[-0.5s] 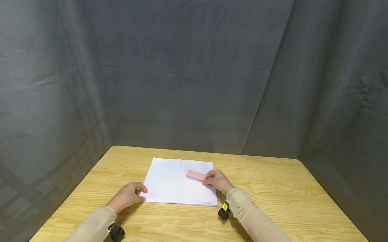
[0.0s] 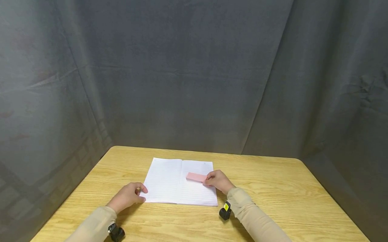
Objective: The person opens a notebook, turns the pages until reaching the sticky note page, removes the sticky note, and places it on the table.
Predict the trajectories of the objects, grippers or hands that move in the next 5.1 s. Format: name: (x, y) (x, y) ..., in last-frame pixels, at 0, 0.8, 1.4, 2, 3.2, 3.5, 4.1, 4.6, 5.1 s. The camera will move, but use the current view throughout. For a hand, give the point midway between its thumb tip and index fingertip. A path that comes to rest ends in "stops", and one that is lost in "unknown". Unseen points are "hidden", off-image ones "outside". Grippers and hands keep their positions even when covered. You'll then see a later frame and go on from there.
pink sticky note: (196, 177) (226, 159) (229, 174) (227, 177) (226, 181) stops
right hand: (207, 186) (236, 166) (240, 182) (239, 185) (239, 186) (239, 186) (240, 186) (241, 186) (241, 180)

